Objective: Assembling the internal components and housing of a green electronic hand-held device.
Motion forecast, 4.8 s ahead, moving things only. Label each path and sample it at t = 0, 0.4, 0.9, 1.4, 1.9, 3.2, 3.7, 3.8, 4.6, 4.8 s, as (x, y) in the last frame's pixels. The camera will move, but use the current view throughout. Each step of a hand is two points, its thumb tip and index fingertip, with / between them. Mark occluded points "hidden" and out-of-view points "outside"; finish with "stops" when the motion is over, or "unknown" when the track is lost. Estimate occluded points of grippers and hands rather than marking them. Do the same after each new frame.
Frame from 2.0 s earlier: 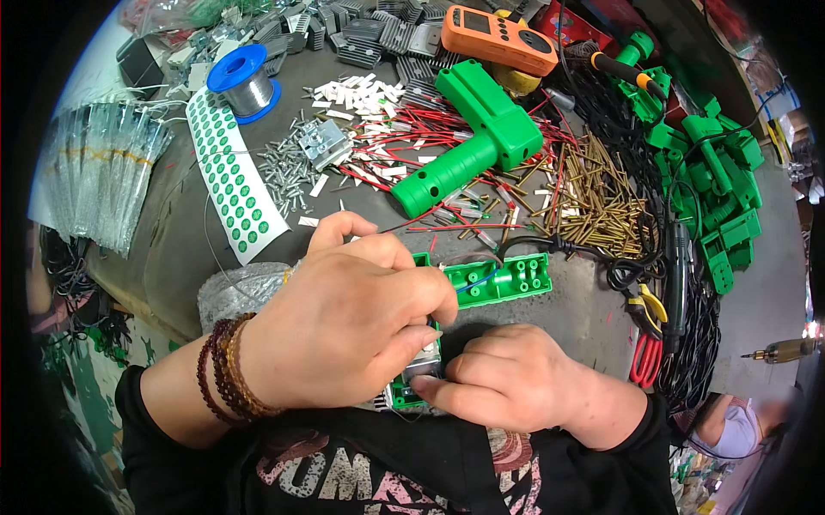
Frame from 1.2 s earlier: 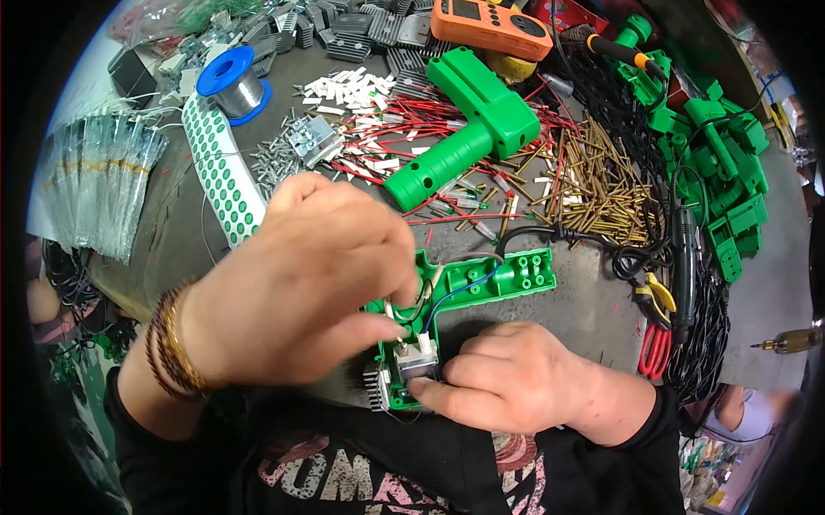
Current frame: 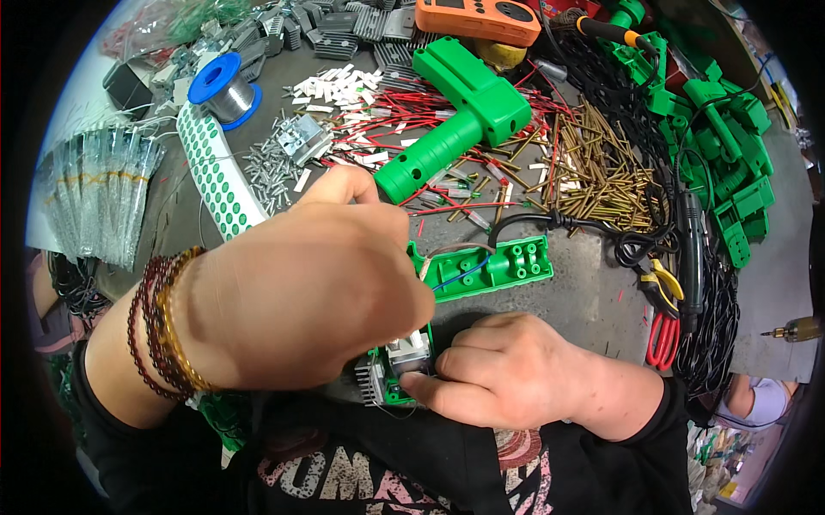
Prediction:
green tool body with bubble-wrapped heating plate: (419, 277) (415, 274) (417, 272) (391, 286) (388, 289) (375, 306) (385, 311) (386, 310) (377, 306) (373, 296)
wired metal thermostat switch: (409, 355) (408, 353) (409, 355) (409, 347) (406, 361) (369, 374) (370, 378) (371, 378) (378, 383) (380, 378)
black power cord: (552, 220) (552, 220) (552, 220) (552, 220) (552, 220) (557, 259) (546, 321) (540, 323) (551, 301) (551, 301)
left hand: (366, 330)/(372, 333) (362, 327)/(377, 328) (374, 337)/(378, 339) (361, 403)/(347, 382) (384, 410)/(384, 354) (316, 383)/(361, 358) (379, 428)/(332, 363) (377, 421)/(332, 364) (380, 400)/(341, 363) (381, 398)/(348, 356)
right hand: (435, 390)/(450, 386) (433, 391)/(452, 385) (438, 391)/(439, 382) (434, 382)/(417, 363) (426, 376)/(429, 361) (560, 283)/(566, 246) (538, 328)/(549, 303) (530, 329)/(539, 304) (422, 376)/(383, 338) (402, 347)/(366, 308)

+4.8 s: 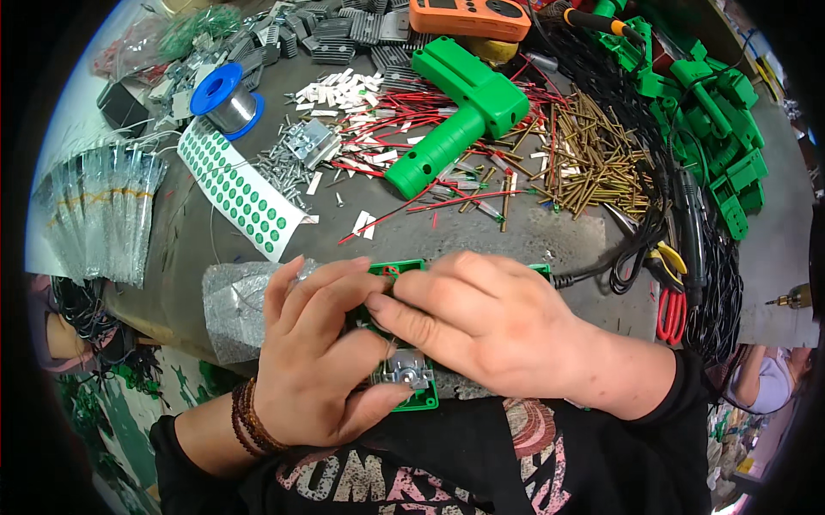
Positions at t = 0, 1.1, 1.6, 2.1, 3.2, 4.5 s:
green tool body with bubble-wrapped heating plate: (393, 290) (390, 303) (377, 318) (396, 316) (418, 300) (414, 334)
green plastic housing cover: (467, 116) (467, 116) (467, 116) (467, 116) (711, 236) (513, 334)
left hand: (408, 389)/(373, 351) (418, 377)/(376, 293) (409, 382)/(378, 278) (408, 381)/(414, 299) (412, 353)/(417, 301) (384, 334)/(407, 304)
right hand: (425, 337)/(389, 301) (436, 329)/(432, 315) (436, 328)/(424, 304) (442, 326)/(430, 305) (679, 263)/(625, 158) (497, 289)/(515, 261)

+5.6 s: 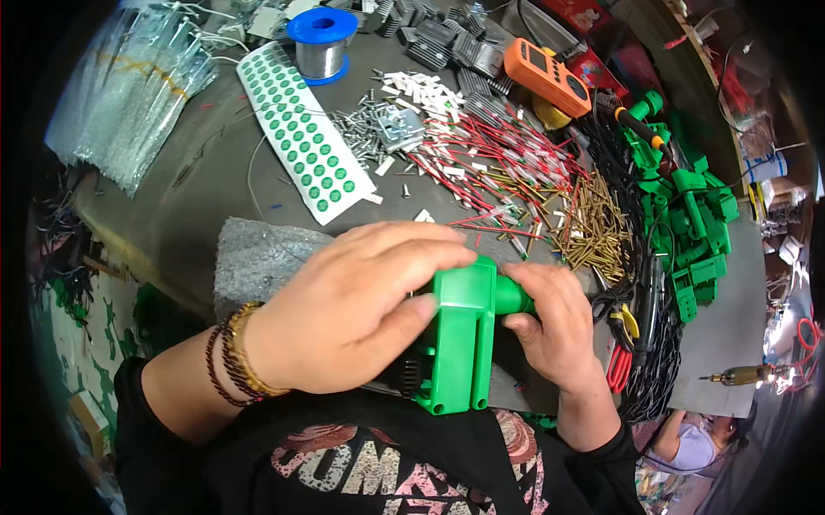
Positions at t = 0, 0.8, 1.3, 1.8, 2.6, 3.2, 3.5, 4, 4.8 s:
green tool body with bubble-wrapped heating plate: (425, 337) (417, 346) (433, 346) (432, 344) (420, 314) (425, 341) (421, 329) (411, 316) (387, 307)
green plastic housing cover: (474, 309) (475, 309) (480, 319) (480, 317) (464, 320) (468, 322) (459, 319) (454, 316) (440, 315)
left hand: (429, 309)/(458, 252) (433, 328)/(475, 262) (440, 327)/(480, 270) (397, 370)/(475, 285) (395, 275)/(393, 252) (459, 290)/(443, 270) (450, 292)/(438, 267) (454, 278)/(456, 254) (517, 188)/(515, 181)
right hand: (495, 319)/(512, 268) (426, 400)/(405, 390) (428, 400)/(420, 408) (424, 403)/(410, 407) (621, 503)/(602, 484) (475, 496)/(496, 471) (514, 299)/(513, 308) (537, 258)/(541, 253) (597, 244)/(599, 239)

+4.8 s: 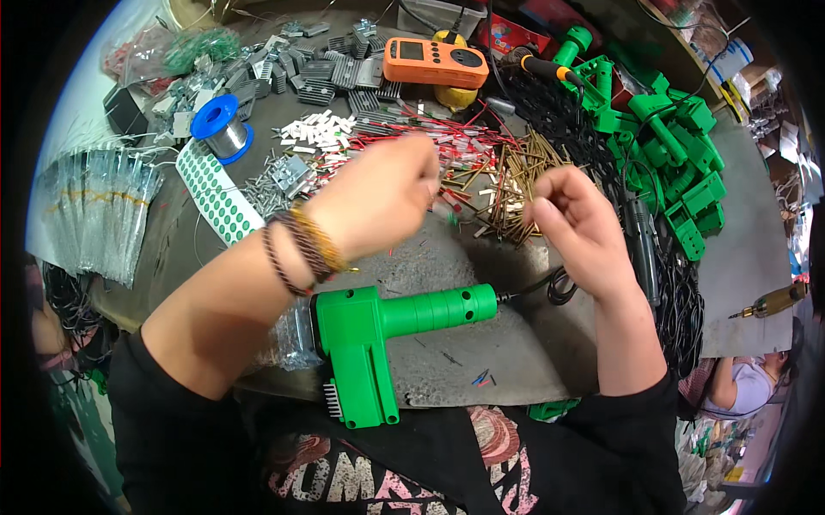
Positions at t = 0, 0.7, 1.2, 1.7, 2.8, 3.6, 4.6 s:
green tool body with bubble-wrapped heating plate: (325, 330) (347, 351) (343, 355) (352, 361) (325, 330) stops
green plastic housing cover: (376, 327) (384, 336) (378, 353) (384, 352) (365, 333) stops
long brass screw: (531, 206) (402, 342) (398, 338) hidden (393, 338) stops
long brass screw: hidden (404, 264) (436, 267) hidden (382, 297) stops
left hand: (417, 186)/(414, 180) (395, 280)/(409, 253) (404, 294)/(441, 267) (424, 311)/(447, 290) (282, 235)/(280, 221) (277, 225)/(271, 214) (337, 415)/(324, 403)
right hand: (523, 213)/(524, 206) (436, 362)/(421, 348) (430, 356)/(417, 340) (421, 269)/(395, 250) (323, 232)/(321, 218) (349, 208)/(334, 200) (413, 432)/(396, 420)

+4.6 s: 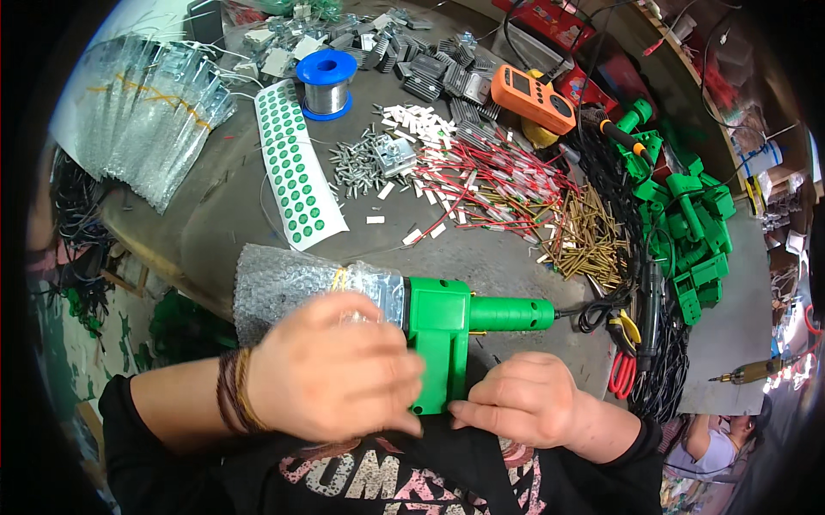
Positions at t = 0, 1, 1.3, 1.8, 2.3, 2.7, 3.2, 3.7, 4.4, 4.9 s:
green tool body with bubble-wrapped heating plate: (412, 309) (412, 309) (412, 309) (412, 309) (412, 309) (412, 309) (428, 360) (430, 374) (429, 318) (424, 309)
green plastic housing cover: (454, 322) (454, 322) (454, 322) (454, 322) (454, 322) (454, 322) (454, 357) (468, 337) stops
black electric screwdriver: (651, 315) (651, 315) (651, 315) (651, 315) (653, 313) (652, 298) (677, 330) (680, 344) (693, 326) (683, 300)
left hand: (404, 398)/(399, 383) (445, 253)/(446, 237) (446, 277)/(433, 267) (399, 171)/(393, 159) (365, 182)/(363, 170) (510, 293)/(512, 284) (508, 334)/(521, 300) (488, 337)/(516, 296) (491, 339)/(506, 300) (495, 334)/(512, 294)
right hand: (460, 425)/(457, 409) (463, 234)/(460, 221) (551, 336)/(551, 324) (537, 336)/(540, 324) (660, 300)/(668, 289) (641, 315)/(665, 296) (710, 338)/(694, 296) (687, 398)/(687, 318) (695, 395)/(677, 286) (678, 353)/(643, 251)

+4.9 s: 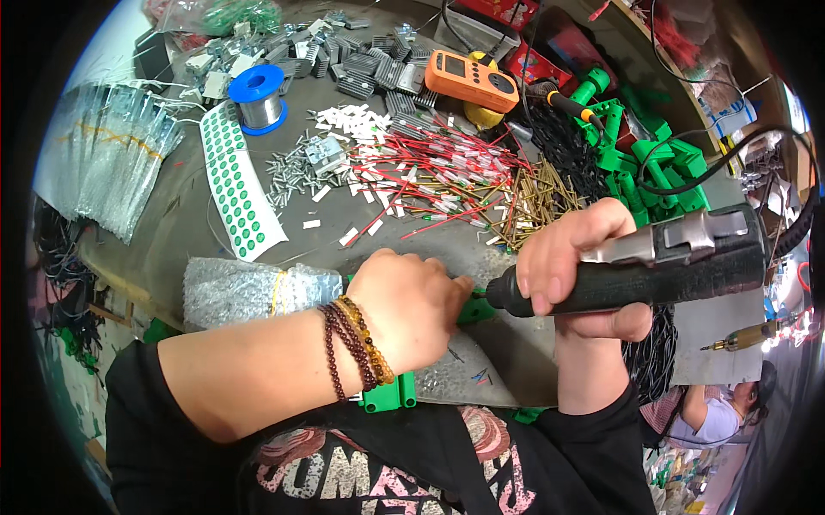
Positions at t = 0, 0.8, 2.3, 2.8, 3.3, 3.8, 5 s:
green tool body with bubble-wrapped heating plate: (367, 309) (374, 266) (392, 329) (387, 326) (380, 328) (380, 328) (386, 324)
green plastic housing cover: (412, 332) (430, 345) (419, 328) stops
black electric screwdriver: (632, 273) (560, 449) (439, 336) (446, 298) (618, 346) (643, 349) (380, 274)
left hand: (447, 327)/(461, 283) (457, 293)/(451, 271) (406, 328)/(395, 293) (407, 337)/(405, 291) (406, 279)/(417, 261) (403, 280)/(398, 274) (396, 337)/(392, 293)
right hand: (634, 336)/(578, 221) outside/(524, 444) (567, 480)/(513, 292) (579, 476)/(456, 261) (646, 489)/(676, 303) (653, 470)/(678, 334) (483, 419)/(457, 228)

